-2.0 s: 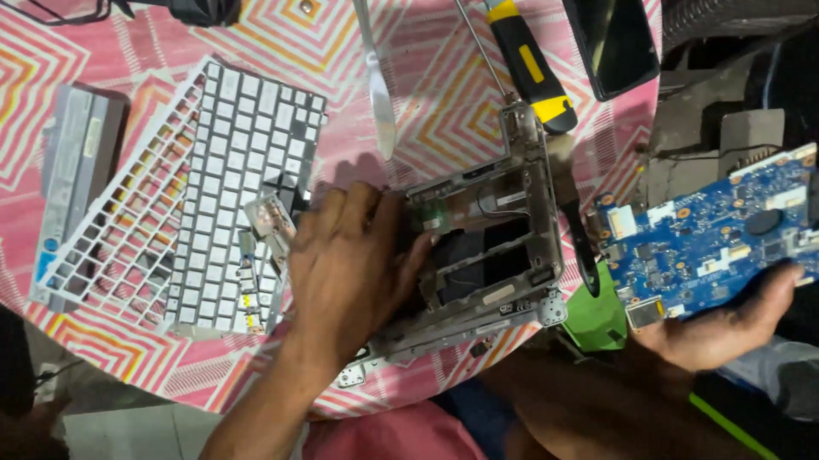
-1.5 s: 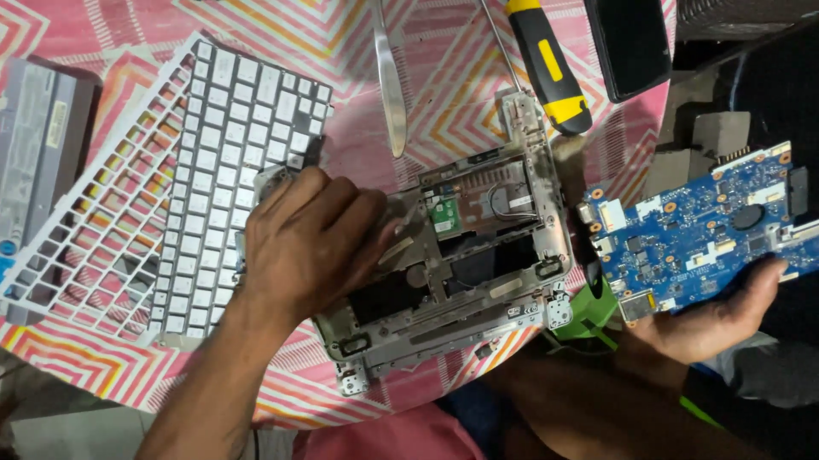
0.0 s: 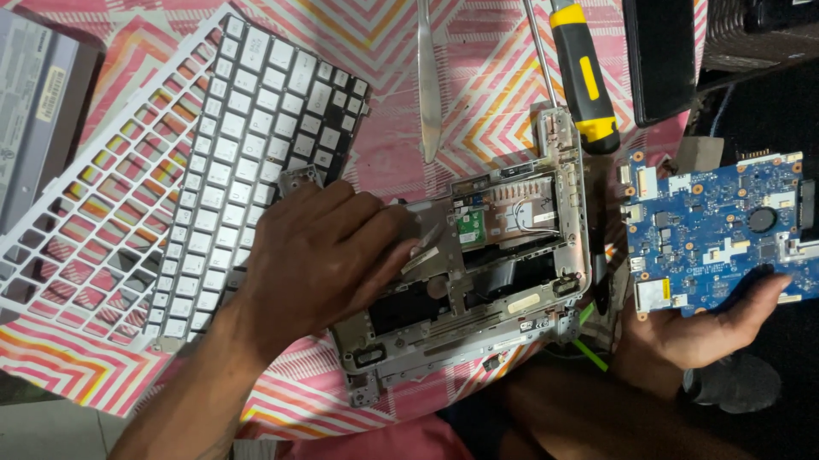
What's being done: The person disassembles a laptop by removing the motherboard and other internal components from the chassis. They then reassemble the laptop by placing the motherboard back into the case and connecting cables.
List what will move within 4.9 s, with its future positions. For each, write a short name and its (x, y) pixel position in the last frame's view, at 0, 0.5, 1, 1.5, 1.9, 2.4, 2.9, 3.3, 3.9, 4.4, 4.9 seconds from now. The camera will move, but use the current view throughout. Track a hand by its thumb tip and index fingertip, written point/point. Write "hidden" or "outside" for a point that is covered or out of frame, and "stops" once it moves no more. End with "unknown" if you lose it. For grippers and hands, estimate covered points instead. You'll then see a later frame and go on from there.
blue laptop motherboard: (727, 235) (722, 235) (717, 232) (711, 229) (709, 234) (700, 231) (684, 167) (591, 336) (475, 291) (469, 242) (485, 219)
gray laptop chassis frame with cutouts: (448, 256) (449, 254) (450, 253) (450, 252) (450, 251) (448, 252) (448, 252) (448, 252) (448, 252) (430, 238) (421, 237)
left hand: (418, 235)/(390, 233) (415, 236)/(389, 233) (416, 236)/(390, 232) (418, 236)/(393, 232) (422, 237)/(401, 232) (389, 203)/(363, 206) (207, 172)/(185, 101) (359, 407)/(367, 330) (321, 300)/(284, 351) (317, 262)/(291, 307) (350, 223)/(346, 227)
right hand: (781, 278)/(776, 220) (772, 277)/(765, 222) (766, 274)/(759, 232) (764, 276)/(759, 243) (762, 268)/(746, 222) (720, 271)/(713, 261) (745, 169)/(738, 72) (581, 310)/(529, 268) (498, 222)/(494, 201) (610, 204)/(623, 223) (592, 208)/(605, 232)

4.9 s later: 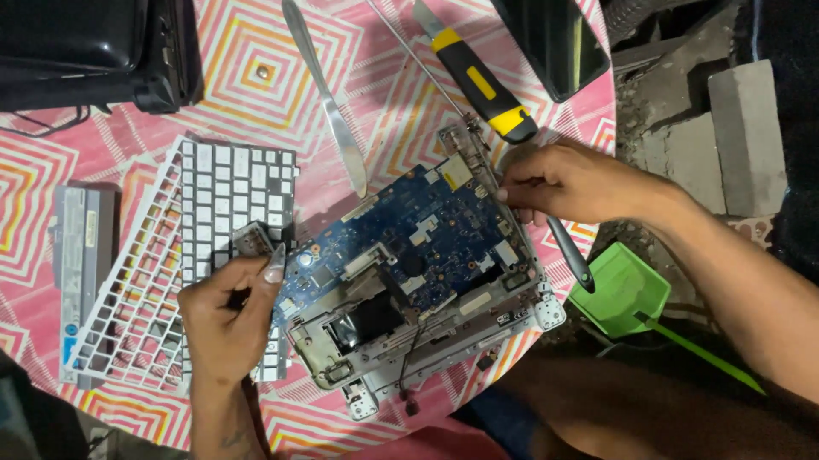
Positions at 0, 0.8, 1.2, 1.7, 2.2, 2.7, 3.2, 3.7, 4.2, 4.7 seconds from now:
blue laptop motherboard: (403, 236) (407, 235) (401, 234) (400, 240) (385, 238) (379, 237) (350, 248) (363, 306) (395, 242) (418, 251)
left hand: (276, 271)/(282, 274) (310, 284)/(272, 241) (301, 295)/(260, 245) (298, 324)/(257, 268) (276, 326)/(234, 270) (283, 291)/(240, 257) (194, 309)/(188, 293) outside/(152, 431) (219, 402)/(226, 377) (320, 413)/(319, 372)
right hand: (499, 199)/(525, 217) (494, 201)/(521, 219) (493, 203)/(508, 213) (491, 203)/(507, 211) (491, 204)/(507, 214) (492, 212)/(508, 210) (492, 213)/(516, 214) (493, 214)/(515, 218) (504, 206)/(506, 204) (492, 208)/(511, 215)

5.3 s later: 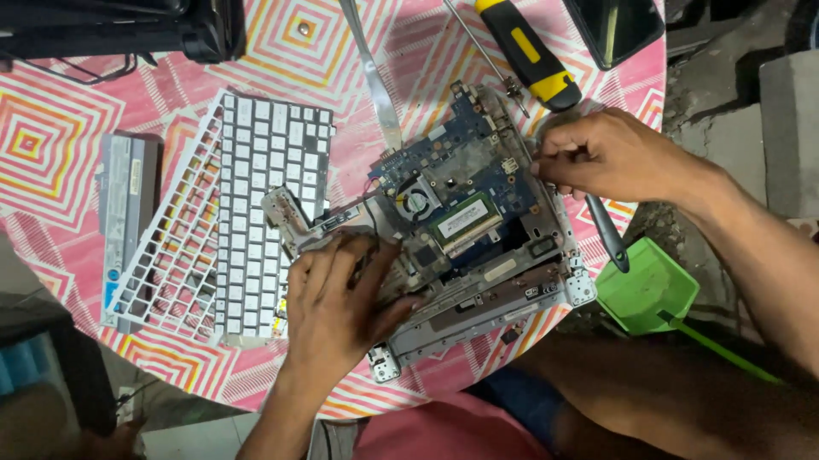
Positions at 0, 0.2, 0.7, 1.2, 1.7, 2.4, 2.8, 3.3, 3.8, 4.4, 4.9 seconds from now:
blue laptop motherboard: (445, 204) (448, 202) (460, 223) (473, 253) (469, 245) (481, 234) (479, 231) (473, 227) (460, 237) (435, 225) (305, 184)
gray laptop chassis frame with cutouts: (420, 230) (421, 231) (428, 238) (426, 234) (425, 235) (426, 227) (427, 226) (427, 222) (443, 225) (421, 149) (436, 83)
left hand: (420, 298)/(393, 247) (423, 297)/(394, 256) (421, 314)/(399, 276) (418, 346)/(405, 297) (429, 340)/(411, 296) (444, 329)/(425, 291) (440, 330)/(421, 293) (435, 324)/(416, 288) (417, 333)/(401, 300) (396, 350)/(346, 327) (326, 339)/(281, 318)
right hand: (536, 171)/(571, 180) (537, 173)/(574, 180) (538, 172)/(557, 181) (538, 170)/(567, 177) (536, 168)/(575, 178) (542, 163)/(567, 189) (544, 161)/(568, 189) (540, 162)/(567, 190) (559, 176)/(568, 188) (550, 93)/(561, 103) (565, 45)/(559, 61)

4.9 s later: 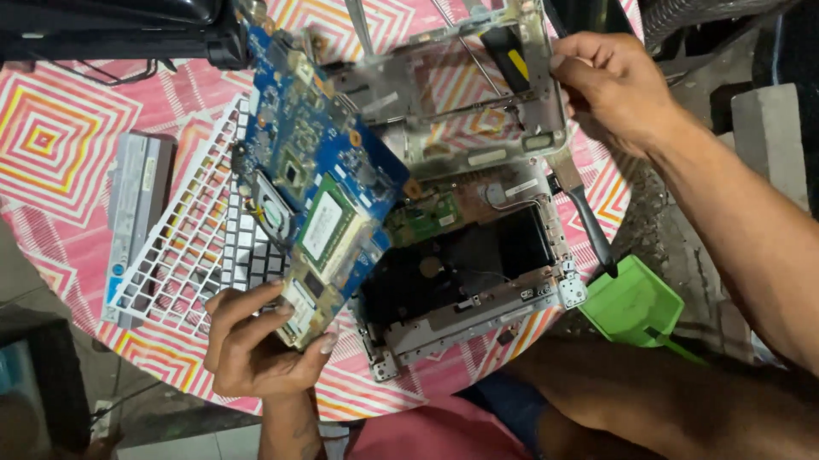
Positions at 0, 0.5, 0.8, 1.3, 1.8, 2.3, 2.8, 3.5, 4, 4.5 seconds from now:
blue laptop motherboard: (314, 185) (285, 179) (272, 178) (484, 181) (711, 101) (685, 78) (679, 103) (592, 142) (649, 108) (428, 258)
gray laptop chassis frame with cutouts: (435, 100) (396, 82) (344, 89) stops
left hand: (329, 334)/(286, 313) (311, 331)/(270, 312) (297, 327)/(258, 308) (411, 375)/(357, 338) (359, 308)/(336, 278) (345, 258)/(336, 239) (366, 221)/(345, 220) (363, 207)/(340, 206) (299, 199)/(294, 199) (272, 185)/(257, 185)
right hand: (552, 69)/(547, 82) (531, 95)/(524, 66) (466, 225)/(455, 206) (467, 314)/(451, 298) (681, 192)/(696, 121) (633, 185)/(683, 107) (629, 200)/(656, 133) (586, 187)/(548, 129) (617, 223)/(589, 171) (453, 316)/(432, 271)

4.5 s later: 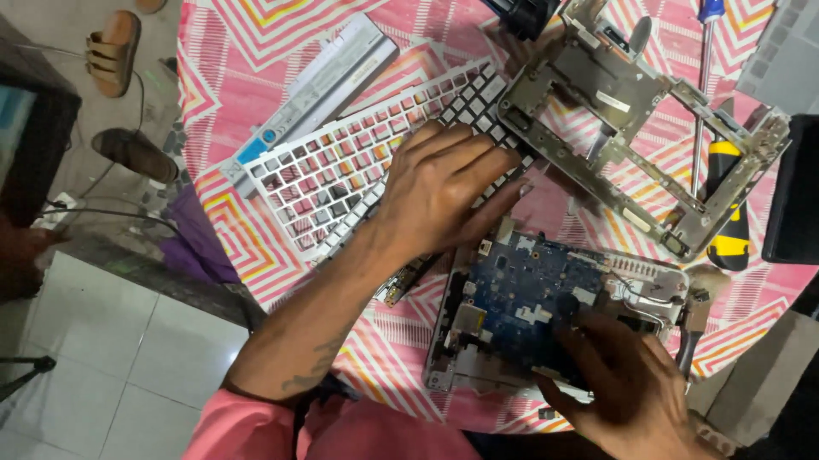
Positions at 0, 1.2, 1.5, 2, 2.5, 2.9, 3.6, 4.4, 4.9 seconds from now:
blue laptop motherboard: (544, 307) (529, 325) (525, 322) (524, 321) (527, 316) (536, 337) stops
gray laptop chassis frame with cutouts: (633, 130) (633, 130) (633, 130) (633, 130) (633, 130) (660, 128) (741, 203) (647, 305) (641, 320)
left hand: (521, 176)/(509, 167) (496, 135)/(477, 131) (494, 140)/(484, 136) (494, 148)/(475, 130) (487, 132)/(464, 121) (511, 147)/(487, 142) (517, 170)/(523, 114) (454, 183)/(527, 188) (453, 200)/(537, 201)
right hand: (545, 376)/(561, 329) (544, 394)/(551, 367) (546, 400)/(549, 366) (541, 397)/(549, 369) (555, 393)/(557, 358) (643, 236)/(672, 175) (743, 333)/(767, 342) outside (751, 310)/(740, 329)

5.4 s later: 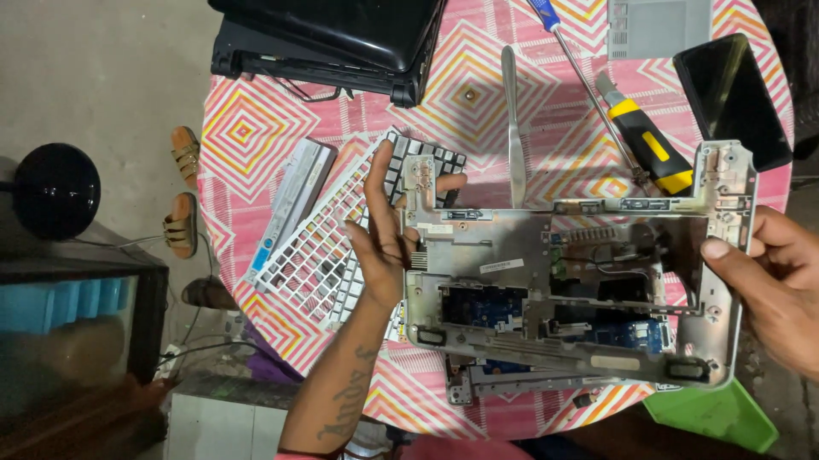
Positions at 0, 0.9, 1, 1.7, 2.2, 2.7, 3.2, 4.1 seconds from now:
blue laptop motherboard: (525, 326) (525, 326) (525, 326) (526, 325) (531, 321) (585, 311) (582, 303) (577, 295)
gray laptop chassis frame with cutouts: (550, 279) (570, 286) (573, 285) (493, 169) (493, 174) (610, 278) (622, 316) (617, 317)
left hand: (351, 225)/(388, 145) (356, 205)/(421, 152) (395, 202)/(410, 151) (341, 177)/(377, 149) (357, 177)/(387, 139) (451, 226)/(467, 221) (491, 255)/(523, 242) (483, 237)/(494, 219)
right hand: (713, 241)/(706, 239) (722, 294)/(691, 276) (748, 278)/(707, 268) (580, 390)/(562, 325) (636, 350)/(604, 332) (710, 318)/(685, 281) (700, 287)/(674, 250) (679, 272)/(674, 251)

